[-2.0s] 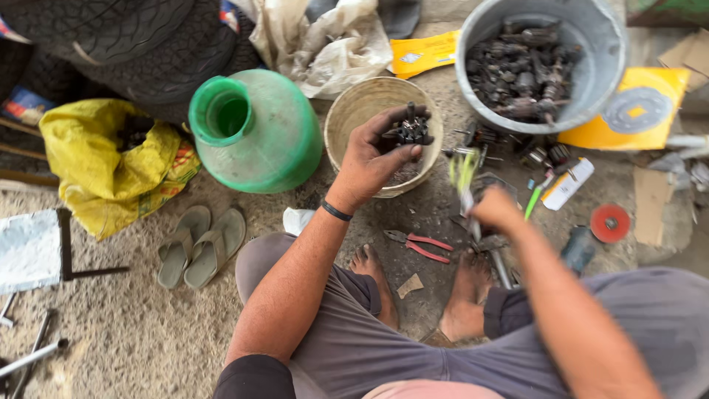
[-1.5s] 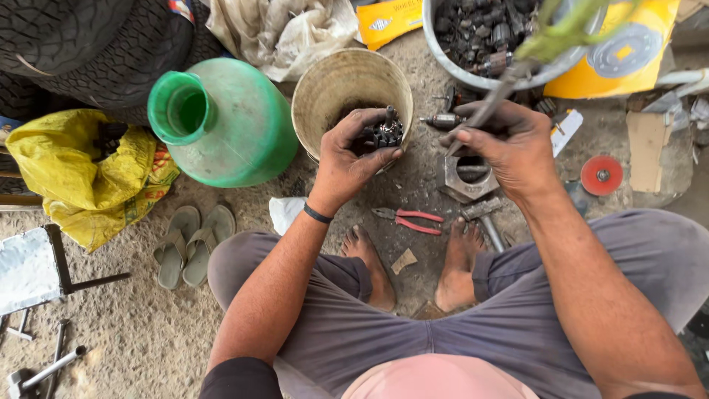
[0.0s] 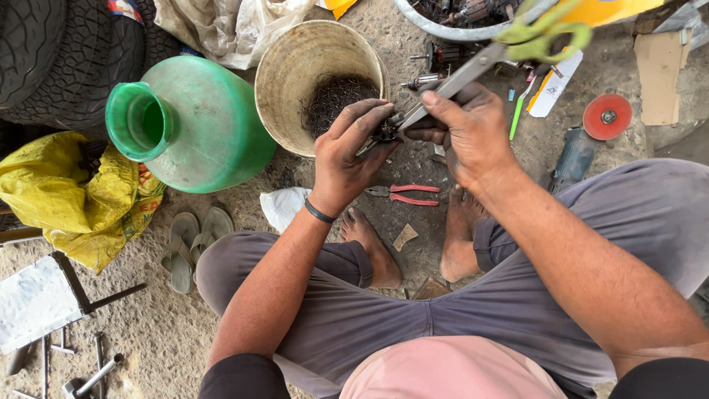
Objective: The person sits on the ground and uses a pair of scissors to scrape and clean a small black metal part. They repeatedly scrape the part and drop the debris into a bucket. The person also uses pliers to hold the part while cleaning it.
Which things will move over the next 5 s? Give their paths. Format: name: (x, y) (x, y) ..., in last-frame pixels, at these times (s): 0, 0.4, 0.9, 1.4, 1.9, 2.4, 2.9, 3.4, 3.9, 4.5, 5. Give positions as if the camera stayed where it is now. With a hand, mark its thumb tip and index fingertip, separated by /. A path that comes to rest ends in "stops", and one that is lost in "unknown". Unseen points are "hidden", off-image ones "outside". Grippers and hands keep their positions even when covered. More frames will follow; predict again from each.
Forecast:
small black metal motor armature: (385, 130) (388, 136) (356, 118) (358, 118) (385, 134) (371, 114) (361, 126) (375, 127) (377, 134) (355, 116) (378, 129)
green-handled scissors: (493, 53) (456, 63) (415, 131) (423, 196) stops
left hand: (398, 144)/(389, 106) (409, 163)/(392, 121) (359, 129)/(350, 96) (346, 115)/(353, 103) (370, 129)/(390, 105) (369, 119)/(362, 93) (348, 127)/(361, 102) (374, 131)/(372, 104) (368, 143)/(379, 108) (335, 118)/(354, 101) (385, 143)/(375, 113)
right hand: (429, 98)/(427, 92) (423, 101)/(417, 107) (421, 149)/(430, 139) (374, 138)/(379, 128) (448, 68)/(455, 75) (424, 108)/(435, 107) (413, 104)/(415, 104) (431, 96)/(426, 102) (410, 121)/(414, 113) (411, 132)/(412, 135) (470, 70)/(468, 77)

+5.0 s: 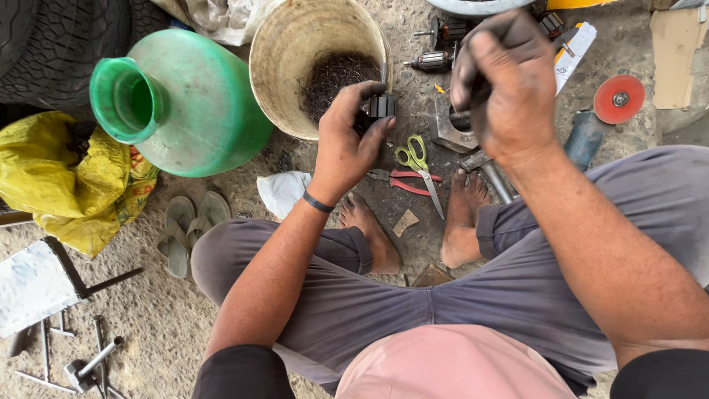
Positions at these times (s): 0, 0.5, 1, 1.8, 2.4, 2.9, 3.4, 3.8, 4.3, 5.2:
small black metal motor armature: (380, 106) (340, 89) (292, 88) (299, 93) (324, 107) (329, 68) (324, 94) (345, 109) (370, 126) (364, 108)
green-handled scissors: (424, 174) (424, 174) (424, 174) (424, 174) (424, 174) (427, 171) (471, 68) (467, 96) (407, 101) (385, 125)
left hand: (387, 122)/(377, 88) (315, 92)/(328, 63) (264, 98)/(282, 59) (290, 91)/(292, 61) (313, 89)/(324, 95) (350, 93)/(321, 34) (360, 105)/(316, 70) (383, 120)/(341, 77) (408, 152)/(383, 80) (357, 92)/(366, 88)
right hand: (484, 39)/(481, 47) (441, 52)/(450, 56) (339, 128)/(340, 119) (359, 96)/(346, 77) (430, 107)/(450, 90) (431, 187)/(444, 173) (484, 87)/(488, 67) (460, 93)/(465, 73) (399, 121)/(403, 117) (387, 129)/(384, 102)

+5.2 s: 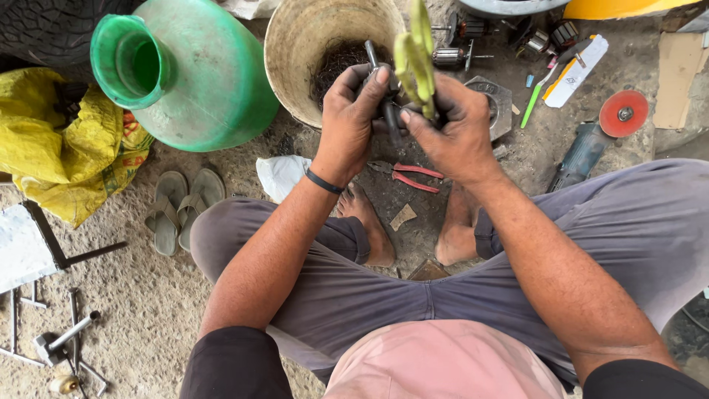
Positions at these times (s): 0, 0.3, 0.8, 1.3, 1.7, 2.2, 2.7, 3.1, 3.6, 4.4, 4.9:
small black metal motor armature: (383, 89) (377, 75) (374, 77) (377, 89) (374, 90) (383, 84) (379, 88) (385, 88) (391, 87) (385, 83) (384, 89)
green-handled scissors: (427, 102) (445, 86) (530, 59) (561, 59) (668, 20) (559, 63) (527, 89) (533, 61) (526, 67) (499, 56) (423, 84)
left hand: (379, 71)/(386, 68) (382, 78)/(380, 56) (404, 97)/(377, 54) (411, 101)/(390, 49) (410, 93)/(392, 56) (405, 93)/(392, 52) (401, 93)/(384, 59) (410, 97)/(394, 58) (388, 84)/(396, 49) (371, 73)/(389, 48) (368, 72)/(383, 61)
right hand: (408, 112)/(408, 83) (415, 98)/(422, 103) (488, 62)/(495, 47) (494, 74)/(497, 53) (496, 47)/(501, 33) (450, 86)/(450, 77) (438, 94)/(445, 85) (449, 81)/(448, 75) (459, 77)/(454, 66) (450, 95)/(440, 86) (400, 114)/(411, 116)

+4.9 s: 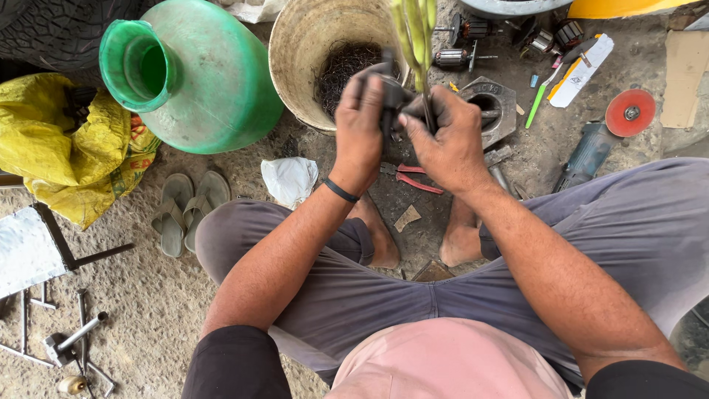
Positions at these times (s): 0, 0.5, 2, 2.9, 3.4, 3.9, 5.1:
small black metal motor armature: (389, 94) (374, 90) (386, 105) (349, 80) (370, 96) (283, 43) (381, 80)
green-handled scissors: (424, 91) (455, 71) (613, 32) (643, 26) (667, 63) (642, 77) (447, 79)
thin winding wire strand: hidden hidden (502, 63) (496, 63) (522, 62) hidden hidden
left hand: (372, 78)/(388, 67) (365, 73)/(383, 58) (400, 124)/(396, 88) (340, 73)/(356, 60) (370, 116)/(374, 78) (265, 38)/(278, 22) (392, 78)/(385, 27)
right hand: (405, 119)/(415, 120) (430, 100)/(438, 100) (571, 2)/(571, 24) outside/(625, 0) outside/(703, 23) (683, 2)/(671, 30) (425, 94)/(426, 93)

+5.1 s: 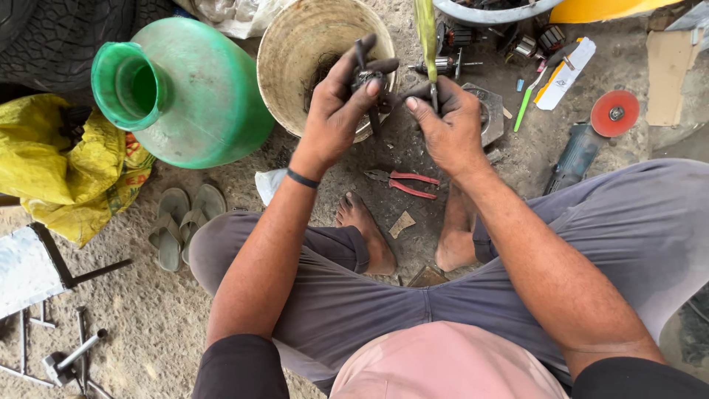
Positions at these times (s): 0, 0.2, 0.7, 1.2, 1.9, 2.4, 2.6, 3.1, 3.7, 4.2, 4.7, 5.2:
small black metal motor armature: (369, 86) (371, 87) (386, 115) (294, 81) (353, 89) (366, 90) (374, 93) (377, 97) (385, 103) (382, 103) (360, 108) (379, 94)
green-handled scissors: (433, 84) (442, 73) (591, 33) (439, 56) (507, 29) (519, 47) (505, 58) (504, 58) (502, 32) (418, 76) (387, 106) (437, 70)
left hand: (379, 84)/(371, 35) (377, 92)/(385, 59) (407, 129)/(394, 105) (258, 66)/(308, 53) (359, 111)/(352, 59) (377, 114)/(367, 64) (385, 115)/(375, 63) (389, 119)/(380, 67) (397, 125)/(392, 79) (397, 123)/(385, 79) (366, 92)/(359, 77) (396, 115)/(380, 69)
right hand: (412, 99)/(413, 98) (423, 88)/(425, 88) (574, 6)/(570, 19) (412, 67)/(410, 63) (445, 67)/(438, 60) (447, 81)/(445, 60) (428, 77)/(436, 64) (434, 78)/(437, 67) (452, 72)/(446, 60) (403, 111)/(410, 103) (378, 128)/(389, 122) (407, 99)/(417, 97)

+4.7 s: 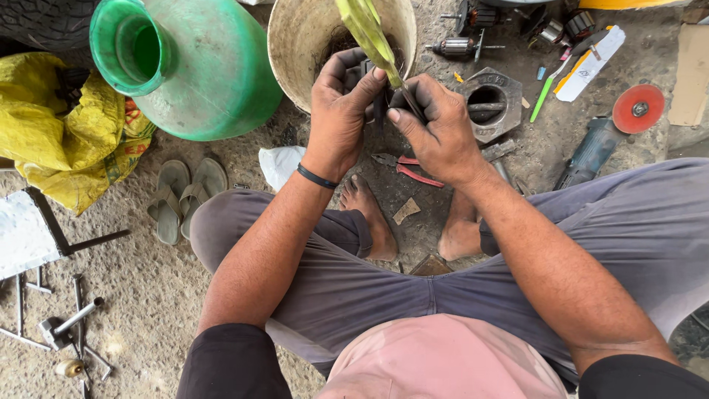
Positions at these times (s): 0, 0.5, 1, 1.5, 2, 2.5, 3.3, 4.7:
small black metal motor armature: (371, 89) (394, 74) (385, 85) (396, 84) (396, 85) (397, 91) (398, 88) (367, 69)
green-handled scissors: (401, 89) (458, 52) (581, 30) (546, 54) (544, 52) (541, 57) (525, 54) (430, 126)
left hand: (379, 72)/(372, 54) (411, 99)/(397, 46) (412, 101)/(390, 45) (412, 109)/(408, 51) (412, 111)/(408, 41) (414, 117)/(409, 49) (419, 122)/(412, 52) (384, 68)/(378, 58)
right hand: (390, 111)/(402, 106) (424, 82)/(434, 81) (543, 23)/(532, 21) (465, 67)/(462, 47) (473, 61)/(470, 51) (467, 71)/(461, 56) (472, 71)/(458, 60) (439, 130)/(451, 111)

